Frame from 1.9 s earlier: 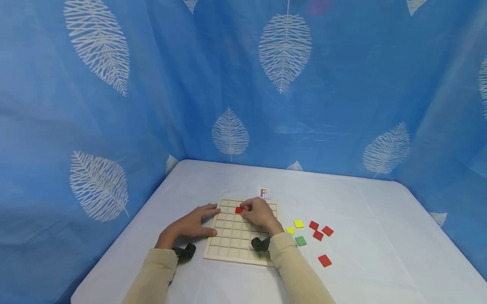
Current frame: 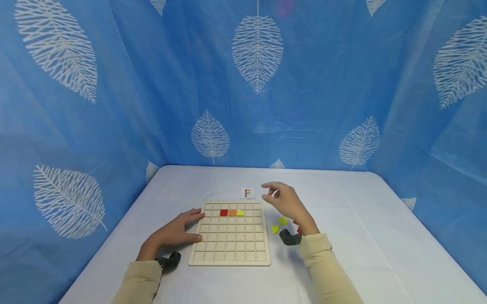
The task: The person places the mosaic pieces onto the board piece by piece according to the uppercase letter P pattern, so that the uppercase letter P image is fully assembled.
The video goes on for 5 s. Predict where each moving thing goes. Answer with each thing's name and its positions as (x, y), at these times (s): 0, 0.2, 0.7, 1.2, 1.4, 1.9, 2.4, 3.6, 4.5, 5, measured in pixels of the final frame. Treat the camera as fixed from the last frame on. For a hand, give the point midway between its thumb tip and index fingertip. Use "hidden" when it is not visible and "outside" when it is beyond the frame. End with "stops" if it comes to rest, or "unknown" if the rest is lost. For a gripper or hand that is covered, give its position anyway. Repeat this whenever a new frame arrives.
right hand: (263, 193) (272, 191) (288, 190) (296, 199) (297, 205) (299, 216) (299, 221) (299, 224) (298, 223) (297, 217)

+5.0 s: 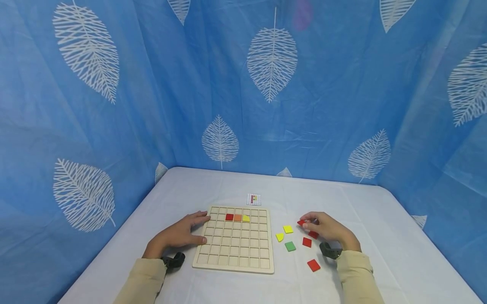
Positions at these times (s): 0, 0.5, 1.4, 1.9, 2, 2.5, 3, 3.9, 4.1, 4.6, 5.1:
red square mosaic tile: (301, 223) (301, 215) (292, 199) (277, 201) (275, 201) (265, 198) (247, 198) (230, 213) (230, 215) (228, 220) (227, 225)
right hand: (303, 226) (304, 220) (293, 202) (278, 204) (276, 204) (266, 200) (248, 201) (230, 215) (229, 217) (228, 223) (227, 228)

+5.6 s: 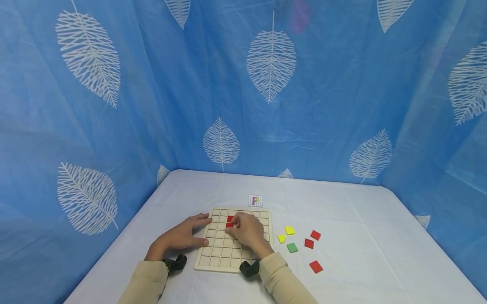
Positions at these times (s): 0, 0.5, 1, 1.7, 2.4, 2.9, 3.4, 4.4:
right hand: (230, 229) (231, 228) (231, 228) (231, 227) (233, 227) (238, 224) (249, 213) (300, 198)

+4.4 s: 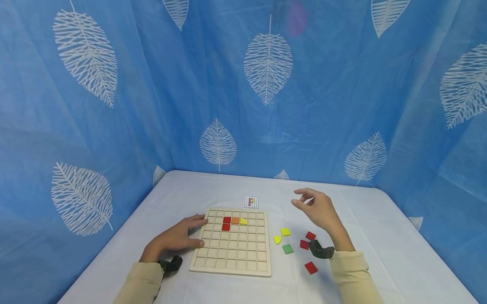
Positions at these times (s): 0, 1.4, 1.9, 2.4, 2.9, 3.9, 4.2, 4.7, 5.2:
right hand: (295, 199) (314, 230) (313, 235) (313, 238) (313, 239) (314, 239) (313, 240) (314, 240) (314, 235)

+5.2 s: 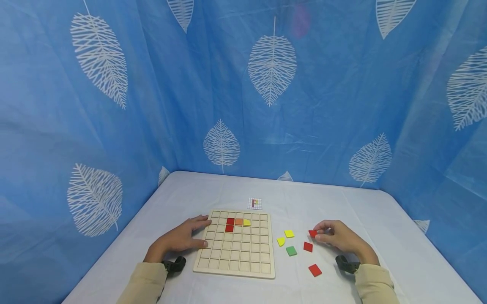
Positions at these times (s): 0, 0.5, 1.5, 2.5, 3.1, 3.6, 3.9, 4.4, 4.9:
red square mosaic tile: (313, 234) (311, 222) (294, 214) (257, 204) (242, 207) (233, 217) (230, 221) (228, 232) (229, 234)
right hand: (317, 237) (314, 225) (299, 217) (260, 207) (242, 210) (235, 219) (232, 224) (230, 234) (230, 237)

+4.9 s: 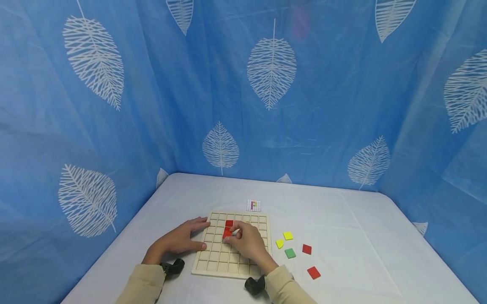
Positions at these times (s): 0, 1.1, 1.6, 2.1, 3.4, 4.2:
right hand: (228, 238) (228, 239) (229, 241) (229, 241) (234, 233) (272, 211)

